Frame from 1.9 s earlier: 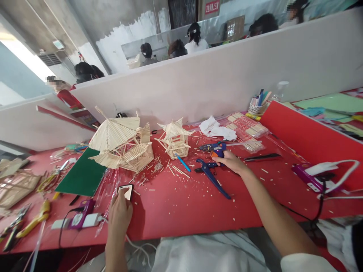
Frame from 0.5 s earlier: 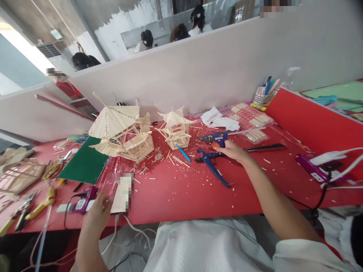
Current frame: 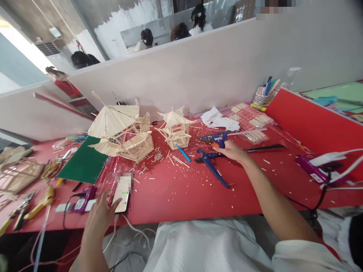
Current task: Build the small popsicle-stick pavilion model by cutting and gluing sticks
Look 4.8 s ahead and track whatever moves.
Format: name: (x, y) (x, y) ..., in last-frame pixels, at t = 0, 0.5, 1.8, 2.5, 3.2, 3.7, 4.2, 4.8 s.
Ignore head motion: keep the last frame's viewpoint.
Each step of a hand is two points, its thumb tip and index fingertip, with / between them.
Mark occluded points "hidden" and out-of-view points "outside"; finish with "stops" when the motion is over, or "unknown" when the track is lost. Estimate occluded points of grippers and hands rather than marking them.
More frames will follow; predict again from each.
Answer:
left hand: (119, 198)/(112, 191) (119, 198)/(111, 191) (110, 207)/(118, 195) (176, 178)/(181, 177) (170, 164)/(174, 156) unknown
right hand: (214, 148)/(219, 150) (213, 148)/(217, 149) (214, 148)/(217, 148) (223, 142)/(228, 138) (219, 145)/(223, 141) (219, 142)/(222, 139) (206, 147)/(204, 148) (192, 134)/(187, 135)

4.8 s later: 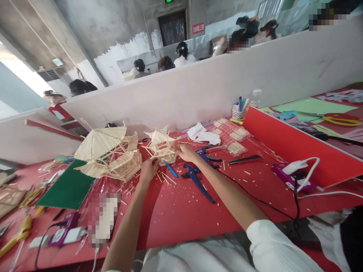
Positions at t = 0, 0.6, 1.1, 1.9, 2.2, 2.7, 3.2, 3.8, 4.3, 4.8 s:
thin wooden stick: (169, 178) (169, 178) (169, 178) (169, 178) (169, 178) (167, 177) (167, 172) (168, 171) (166, 172) (167, 168)
left hand: (159, 160)/(160, 160) (154, 156)/(155, 155) (155, 150)/(157, 147) (157, 161)/(158, 163) (160, 171)/(162, 173) (161, 171)/(163, 174) (161, 167)/(161, 170) (164, 169)/(161, 171) (159, 171)/(159, 171) (162, 168)/(159, 172)
right hand: (177, 151)/(173, 152) (174, 152)/(171, 152) (171, 160)/(166, 153) (175, 168)/(174, 172) (173, 173)/(171, 177) (171, 177)/(170, 179) (171, 172)/(170, 174) (174, 171)/(176, 173) (172, 173)/(175, 174) (179, 169)/(173, 167)

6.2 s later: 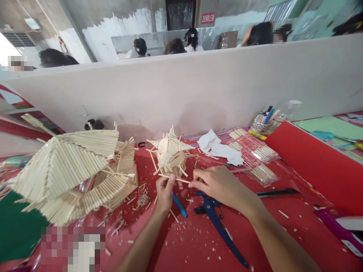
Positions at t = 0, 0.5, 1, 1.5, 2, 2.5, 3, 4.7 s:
dark blue long-handled cutter: (213, 215) (213, 215) (213, 215) (213, 215) (213, 215) (213, 215) (219, 221) (187, 204)
thin wooden stick: (175, 178) (170, 176) (171, 175) (171, 173) (171, 173) (169, 185) (175, 204) (171, 198)
left hand: (174, 176)/(180, 180) (169, 173)/(175, 176) (173, 172)/(177, 174) (173, 171)/(177, 173) (173, 171)/(176, 174) (171, 179)/(173, 189) (180, 203)/(177, 217) (175, 198)/(176, 203)
right hand: (192, 182)/(199, 186) (194, 175)/(202, 182) (194, 175)/(200, 182) (194, 176)/(198, 180) (197, 176)/(196, 176) (212, 192)/(215, 190) (216, 222)/(210, 197) (188, 205)/(180, 205)

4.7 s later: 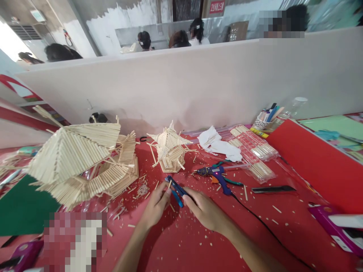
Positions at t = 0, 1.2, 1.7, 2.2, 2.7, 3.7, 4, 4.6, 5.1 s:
dark blue long-handled cutter: (181, 193) (181, 192) (184, 185) (199, 189) (202, 207) (204, 220) stops
thin wooden stick: (168, 188) (170, 188) (165, 191) (166, 185) (175, 176) (172, 167) stops
left hand: (172, 189)/(173, 194) (173, 188)/(173, 195) (167, 184)/(167, 192) (163, 182)/(164, 183) (173, 174)/(173, 174) (172, 166)/(172, 168) stops
right hand: (184, 195)/(176, 195) (184, 194)/(178, 195) (187, 189)/(181, 187) (196, 195)/(192, 179) (198, 207)/(196, 190) (193, 204)/(195, 192) (193, 203)/(196, 193) (192, 200)/(196, 192) (182, 204)/(178, 201)

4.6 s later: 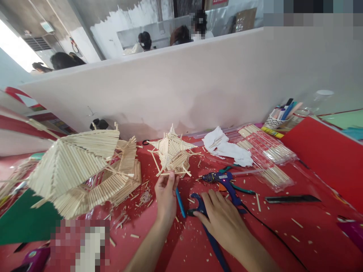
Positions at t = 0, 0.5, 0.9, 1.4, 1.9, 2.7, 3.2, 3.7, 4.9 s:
light blue marker pen: (180, 202) (180, 202) (178, 195) (173, 199) (172, 206) (171, 202) (171, 200) (183, 212) (210, 158)
thin wooden stick: (172, 174) (172, 174) (174, 176) (177, 183) (176, 183) (174, 182) (177, 184) (174, 174) (174, 174)
left hand: (173, 173)/(171, 174) (173, 174)/(171, 174) (174, 176)/(173, 176) (175, 181)/(175, 181) (174, 182)/(174, 182) (173, 181)/(173, 179) (176, 182)/(176, 182) (173, 175)/(173, 174) (173, 174)/(173, 173)
right hand: (197, 210)/(201, 201) (187, 215)/(182, 211) (178, 208)/(179, 209) (178, 209)/(176, 198) (176, 211)/(179, 211) (177, 198)/(175, 200) (171, 209)/(177, 205) (206, 219)/(178, 228) (196, 166)/(192, 167)

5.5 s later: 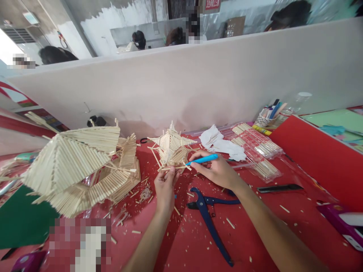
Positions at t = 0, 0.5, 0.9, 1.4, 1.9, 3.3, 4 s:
light blue marker pen: (204, 159) (202, 162) (200, 167) (199, 167) (199, 167) (180, 203) (188, 203)
thin wooden stick: (175, 168) (176, 170) (176, 174) (176, 174) (176, 174) (167, 204) (174, 210)
left hand: (175, 168)/(173, 168) (175, 169)/(175, 170) (174, 173)/(175, 174) (175, 173)/(174, 176) (175, 173)/(174, 175) (168, 198)/(166, 197) (179, 212)/(176, 207)
right hand: (192, 164)/(189, 164) (192, 164)/(190, 166) (192, 169)/(191, 172) (192, 170)/(189, 172) (191, 170)/(189, 172) (181, 203)/(171, 196) (181, 207)/(177, 202)

